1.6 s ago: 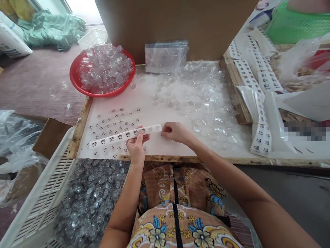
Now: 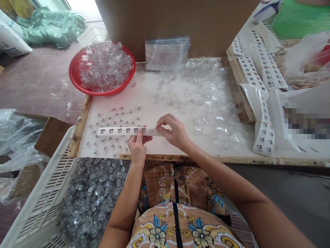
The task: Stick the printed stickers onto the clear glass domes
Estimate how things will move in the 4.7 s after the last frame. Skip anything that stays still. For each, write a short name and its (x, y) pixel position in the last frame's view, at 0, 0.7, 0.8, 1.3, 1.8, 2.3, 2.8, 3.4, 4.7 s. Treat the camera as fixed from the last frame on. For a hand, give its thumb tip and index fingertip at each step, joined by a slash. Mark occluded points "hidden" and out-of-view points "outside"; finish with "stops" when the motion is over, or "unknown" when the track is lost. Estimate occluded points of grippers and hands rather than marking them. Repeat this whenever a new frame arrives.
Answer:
right hand: (159, 126)/(159, 127) (171, 136)/(171, 137) (171, 136)/(171, 136) (173, 132)/(170, 134) (171, 134)/(171, 137) (169, 139)/(171, 140) (169, 138)/(171, 140) (172, 140)/(173, 141) (171, 143)/(171, 142)

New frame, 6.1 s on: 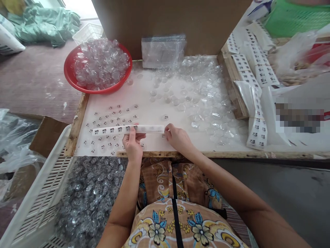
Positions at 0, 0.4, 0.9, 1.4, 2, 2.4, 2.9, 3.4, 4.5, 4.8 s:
white strip of printed stickers: (129, 129) (128, 128) (135, 127) (141, 126) (132, 129) stops
clear glass dome: (166, 118) (155, 118) hidden hidden hidden hidden hidden hidden hidden hidden
clear glass dome: hidden hidden (194, 121) (186, 123) (153, 124) hidden hidden hidden hidden hidden
left hand: (133, 128)/(136, 126) (133, 127)/(137, 125) (143, 126)/(146, 125) (150, 128)/(152, 128) (142, 132)/(146, 132) stops
right hand: (168, 131)/(167, 131) (153, 132)/(151, 118) (192, 123)/(190, 115) (188, 125)/(185, 121) (158, 127)/(151, 122) (167, 115)/(162, 116) (164, 127)/(160, 127) (153, 128)/(148, 122) (154, 125)/(153, 126) (156, 129)/(154, 125)

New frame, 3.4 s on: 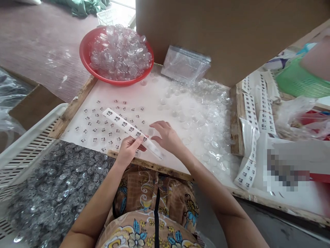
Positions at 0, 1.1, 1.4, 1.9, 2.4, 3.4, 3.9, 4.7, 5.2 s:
white strip of printed stickers: (134, 131) (135, 132) (134, 132) (137, 131) (137, 133) (140, 134) (136, 137) (138, 139) (141, 140)
left hand: (143, 138)/(147, 138) (143, 138)/(148, 138) (143, 137)/(148, 138) (140, 136)/(143, 139) (139, 136)/(141, 142) (143, 138)/(145, 131) (132, 135)/(138, 138) (134, 136)/(138, 140) (137, 138)/(140, 133)
right hand: (154, 136)/(151, 129) (156, 133)/(154, 133) (156, 138)/(155, 133) (150, 141)/(148, 137) (168, 126)/(170, 128) (147, 138)/(145, 134) (164, 129)/(165, 130) (157, 135)/(157, 129) (147, 148)/(149, 146)

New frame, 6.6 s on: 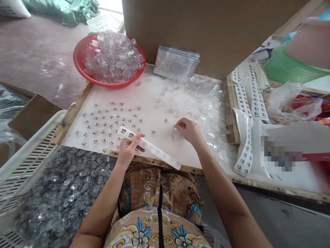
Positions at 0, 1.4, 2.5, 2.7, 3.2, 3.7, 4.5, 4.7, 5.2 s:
right hand: (176, 126)/(177, 128) (142, 139)/(140, 143) (158, 132)/(155, 127) (170, 136)/(167, 130) (177, 138)/(174, 131) (185, 135)/(182, 131) (185, 139)/(181, 137) (185, 141)/(179, 135) (185, 142)/(184, 138)

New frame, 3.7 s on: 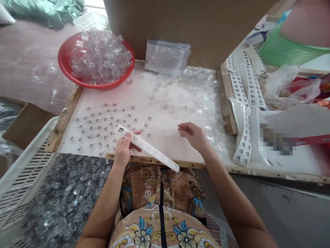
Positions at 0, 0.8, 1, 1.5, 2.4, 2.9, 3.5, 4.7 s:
white strip of printed stickers: (148, 147) (149, 148) (149, 148) (149, 149) (149, 148) (152, 151) (153, 152) (153, 157)
clear glass dome: hidden hidden hidden hidden hidden (166, 132) (158, 126) (157, 126)
left hand: (130, 133)/(140, 133) (131, 134)/(141, 133) (131, 134)/(141, 133) (131, 133)/(142, 134) (147, 146)/(144, 146) (147, 145)/(145, 139) (148, 146)/(146, 139) (146, 148)/(145, 142)
right hand: (181, 131)/(178, 127) (182, 135)/(178, 133) (182, 136)/(176, 131) (182, 138)/(181, 133) (138, 136)/(138, 138) (167, 130)/(168, 133) (159, 124)/(156, 120) (181, 118)/(182, 119)

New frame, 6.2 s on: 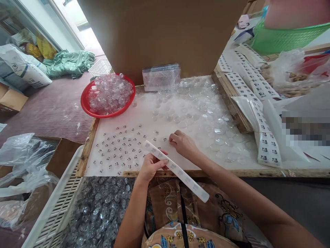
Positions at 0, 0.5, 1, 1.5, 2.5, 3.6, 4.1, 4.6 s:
white strip of printed stickers: (175, 169) (161, 189) (133, 142) (140, 148) (145, 148) stops
left hand: (168, 161)/(167, 155) (154, 167)/(157, 165) (150, 156)/(154, 146) (156, 148)/(155, 148) (157, 150)/(157, 152) stops
right hand: (172, 141)/(171, 142) (166, 146)/(155, 141) (165, 150)/(165, 154) (172, 146)/(171, 147) (183, 142)/(181, 141) (174, 145)/(172, 142) (186, 135)/(187, 137) (188, 138)/(186, 139)

